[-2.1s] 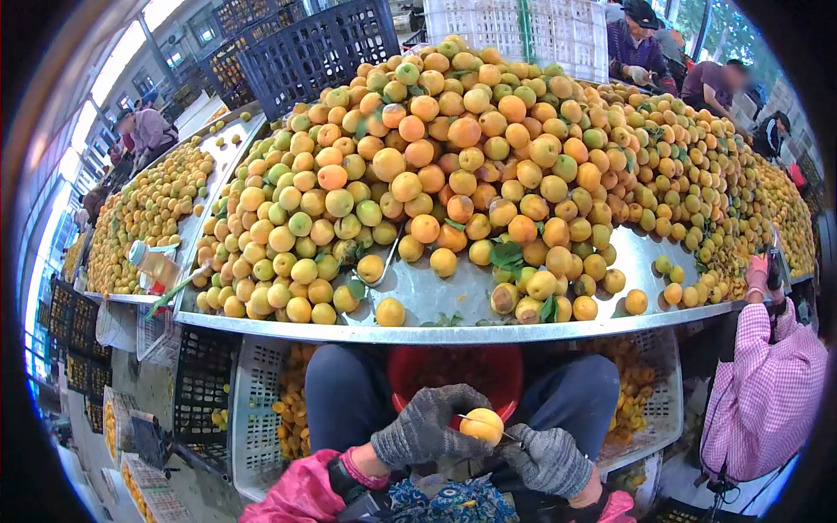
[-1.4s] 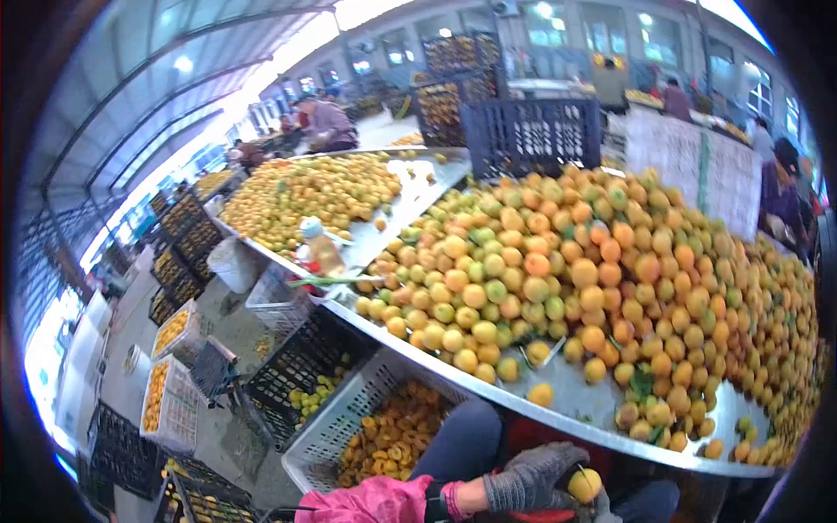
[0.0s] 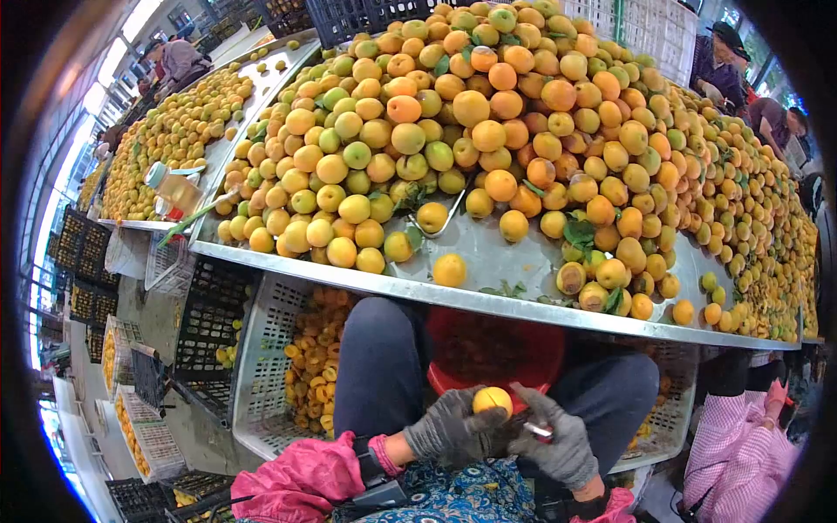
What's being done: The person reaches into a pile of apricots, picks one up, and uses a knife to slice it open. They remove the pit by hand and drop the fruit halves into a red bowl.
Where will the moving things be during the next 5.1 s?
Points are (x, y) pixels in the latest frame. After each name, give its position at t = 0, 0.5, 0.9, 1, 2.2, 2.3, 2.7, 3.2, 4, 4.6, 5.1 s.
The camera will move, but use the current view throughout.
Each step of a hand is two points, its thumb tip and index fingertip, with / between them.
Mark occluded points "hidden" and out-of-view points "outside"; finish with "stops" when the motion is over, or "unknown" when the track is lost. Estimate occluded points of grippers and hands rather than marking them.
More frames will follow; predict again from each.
curved knife with red handle: (536, 430) (506, 424) (522, 409) (527, 404) (563, 395) (559, 394) (524, 402) (516, 403) (597, 382) (563, 335) hidden
yellow apricot: (492, 403) (501, 439) (504, 423) (506, 419) (509, 428) (506, 429) (478, 430) (483, 449) (492, 452) (483, 428) (480, 412)
left hand: (503, 415)/(501, 406) (503, 442)/(511, 413) (497, 433)/(495, 396) (501, 433)/(493, 393) (464, 394)/(503, 433) (456, 397)/(498, 435) (455, 426)/(474, 425) (484, 424)/(503, 434) (501, 437)/(514, 441) (495, 438)/(500, 434) (494, 426)/(493, 416)
right hand: (513, 445)/(529, 391) (491, 454)/(503, 406) (488, 439)/(505, 406) (494, 431)/(508, 402) (584, 412)/(523, 404) (577, 411)/(520, 406) (522, 426)/(487, 414) (496, 436)/(492, 417) (559, 377)/(549, 370) (533, 343)/(525, 339) (516, 371)/(506, 363)

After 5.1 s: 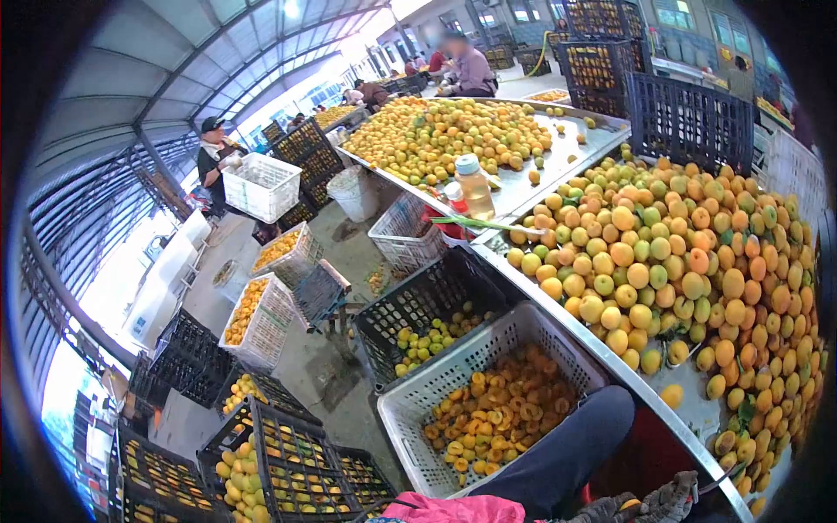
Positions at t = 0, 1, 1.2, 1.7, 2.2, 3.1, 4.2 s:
curved knife with red handle: hidden hidden hidden (665, 478) outside outside outside
left hand: (633, 517)/(634, 512) (612, 474)/(620, 489) (613, 488)/(618, 496) outside/(634, 511) (623, 491)/(628, 506) (631, 496)/(635, 514) (627, 487)/(631, 507)
right hand: (679, 482)/(675, 475) (636, 478)/(645, 467) (639, 485)/(642, 473) (635, 502)/(644, 489) (617, 516)/(631, 503) outside/(650, 517) outside

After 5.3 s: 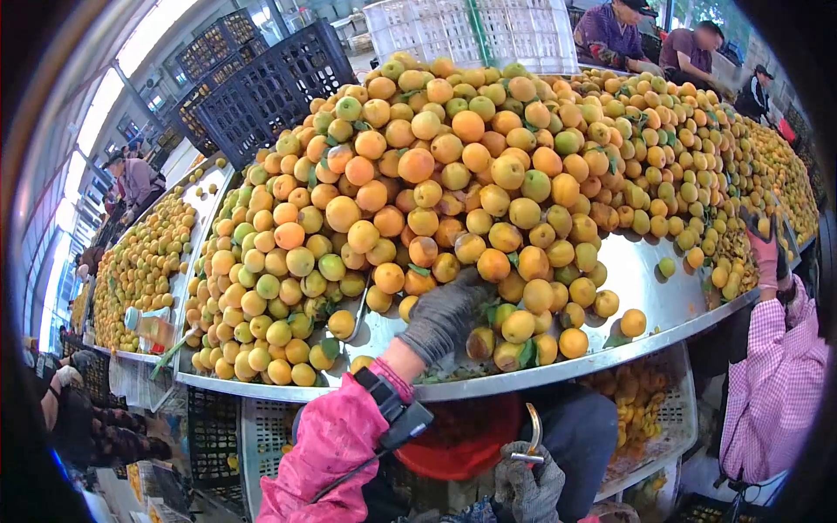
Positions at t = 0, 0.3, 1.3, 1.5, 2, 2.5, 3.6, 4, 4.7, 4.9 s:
curved knife with red handle: (534, 442) (540, 439) (575, 449) (572, 443) (576, 445) (592, 437) (489, 478) (477, 492) (471, 506) (470, 504)
yellow-orange apricot: hidden hidden hidden hidden hidden hidden (464, 456) (443, 472) (441, 494) (438, 498)
sprig of green leaves: (488, 309) (461, 322) (521, 355) (536, 364) outside hidden hidden hidden hidden hidden
left hand: (473, 312)/(488, 290) (461, 335)/(455, 328) (520, 366)/(524, 356) (512, 357)/(518, 349) outside (575, 511)/(591, 492) (456, 477)/(473, 429) (428, 506)/(443, 456) outside/(446, 478) (439, 519)/(444, 481)
right hand: (521, 458)/(513, 446) (524, 457)/(512, 448) (547, 464)/(540, 451) (548, 461)/(545, 448) (553, 465)/(548, 453) (561, 469)/(552, 456) (480, 487)/(478, 470) (466, 497)/(464, 480) (470, 514)/(475, 493) (467, 521)/(471, 496)

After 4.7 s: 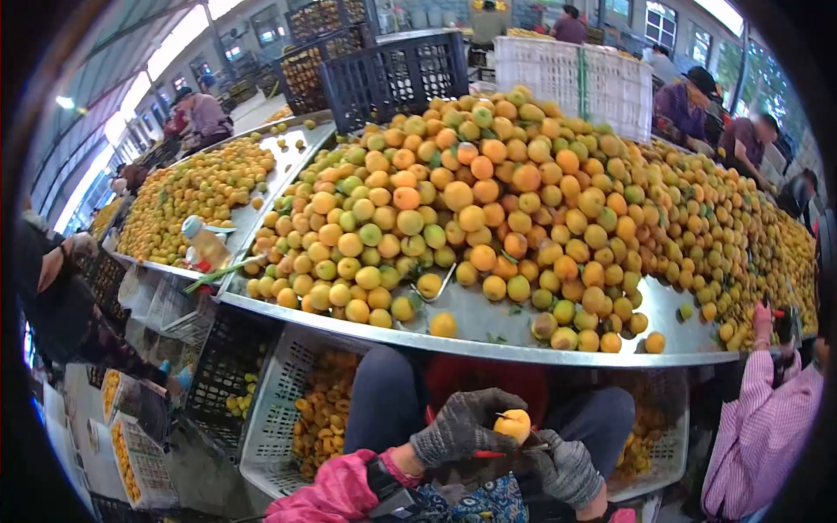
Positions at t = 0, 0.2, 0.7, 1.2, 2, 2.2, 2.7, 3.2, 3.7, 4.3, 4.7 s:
curved knife with red handle: (530, 446) (528, 445) (533, 432) (508, 439) (510, 434) (508, 450) (481, 438) (494, 417) (543, 397) (522, 420) (509, 425)
yellow-orange apricot: (513, 426) (503, 435) (525, 423) (504, 434) (490, 438) (487, 445) (475, 431) (479, 419) (490, 422) (485, 434) (479, 435)
left hand: (516, 446)/(524, 408) (503, 453)/(514, 419) (513, 440)/(513, 391) (517, 452)/(505, 421) (484, 425)/(497, 441) (481, 430)/(489, 444) (474, 409)/(486, 433) (474, 429)/(470, 410) (458, 397)/(487, 419) (470, 440)/(479, 417) (473, 458)/(467, 427)
right hand: (529, 452)/(533, 436) (524, 460)/(529, 439) (523, 452)/(540, 417) (507, 457)/(522, 412) (496, 454)/(504, 414) (484, 463)/(492, 424) (468, 440)/(474, 418) (469, 420)/(476, 412) (538, 406)/(498, 410) (474, 447)/(492, 414) (466, 449)/(481, 417)

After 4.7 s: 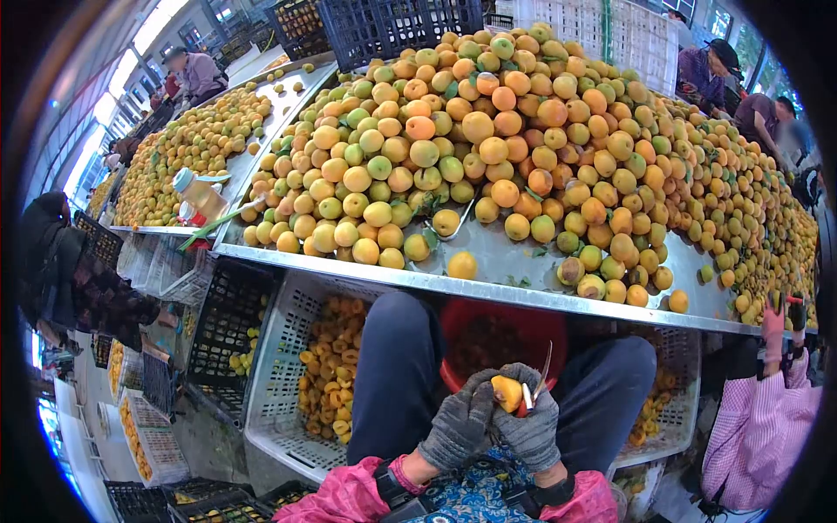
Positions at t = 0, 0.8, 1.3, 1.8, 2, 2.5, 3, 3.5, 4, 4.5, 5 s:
curved knife with red handle: (540, 382) (565, 365) (541, 368) (531, 376) (532, 385) (529, 380) (515, 369) (536, 368) (609, 361) (582, 353) (560, 349)
yellow-orange apricot: (506, 392) (526, 379) (506, 394) (502, 393) (504, 393) (498, 389) (493, 371) (485, 373) (505, 413) (503, 422) (502, 431)
left hand: (498, 418)/(493, 383) (410, 373)/(432, 367) (403, 368)/(409, 354) (495, 376)/(512, 378) (501, 373)/(514, 381) (496, 366)/(508, 377) (483, 356)/(496, 368) (472, 354)/(494, 364) (515, 413)/(514, 393) (515, 424)/(518, 395) (513, 424)/(519, 407)
right hand: (492, 408)/(509, 372) (518, 395)/(523, 364) (519, 399)/(499, 381) (489, 401)/(488, 391) (489, 401)/(492, 389) (494, 395)/(491, 393) (489, 374)/(480, 378) (507, 383)/(501, 382) (577, 354)/(550, 358) (535, 362)/(530, 369) (528, 367)/(515, 385)

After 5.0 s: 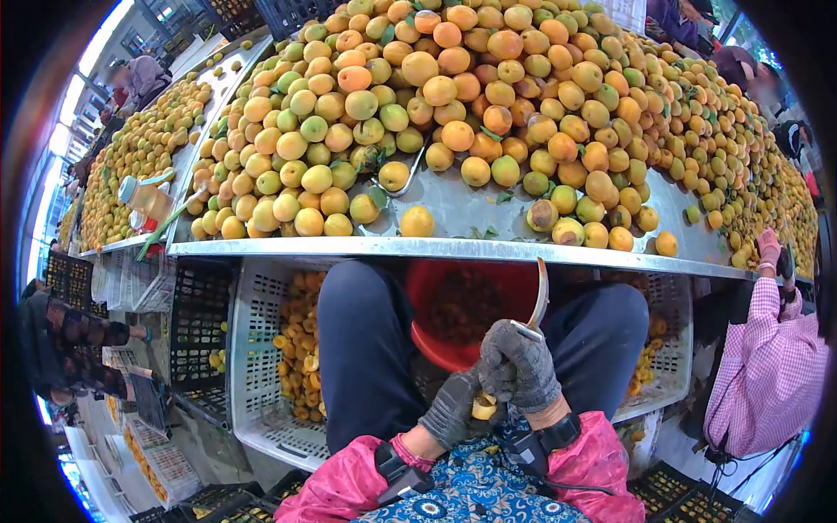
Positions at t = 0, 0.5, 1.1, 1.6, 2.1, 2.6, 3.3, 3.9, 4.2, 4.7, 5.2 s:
curved knife with red handle: (538, 311) (557, 306) (554, 316) (571, 328) (478, 382) (477, 388) (591, 361) (544, 375) (560, 312) (589, 276) (510, 316)
yellow-orange apricot: (484, 405) (491, 396) (473, 375) (467, 371) hidden hidden (476, 385) (475, 393) (478, 392) (482, 318) (438, 318)
left hand: (495, 396)/(499, 376) (497, 377)/(497, 367) (470, 350)/(480, 349) (452, 336)/(475, 357) (453, 330)/(478, 352) (446, 326)/(474, 350) (463, 338)/(489, 373) (473, 343)/(497, 360) (484, 367)/(487, 353) (470, 297)/(485, 298) (408, 297)/(436, 293)
right hand: (500, 336)/(489, 358) (527, 308)/(514, 331) (507, 325)/(496, 329) (509, 337)/(506, 330) (473, 380)/(471, 363) (466, 390)/(465, 362) (537, 359)/(521, 367) (495, 359)/(493, 373) (528, 310)/(514, 339) (541, 274)/(524, 299) (472, 335)/(483, 319)

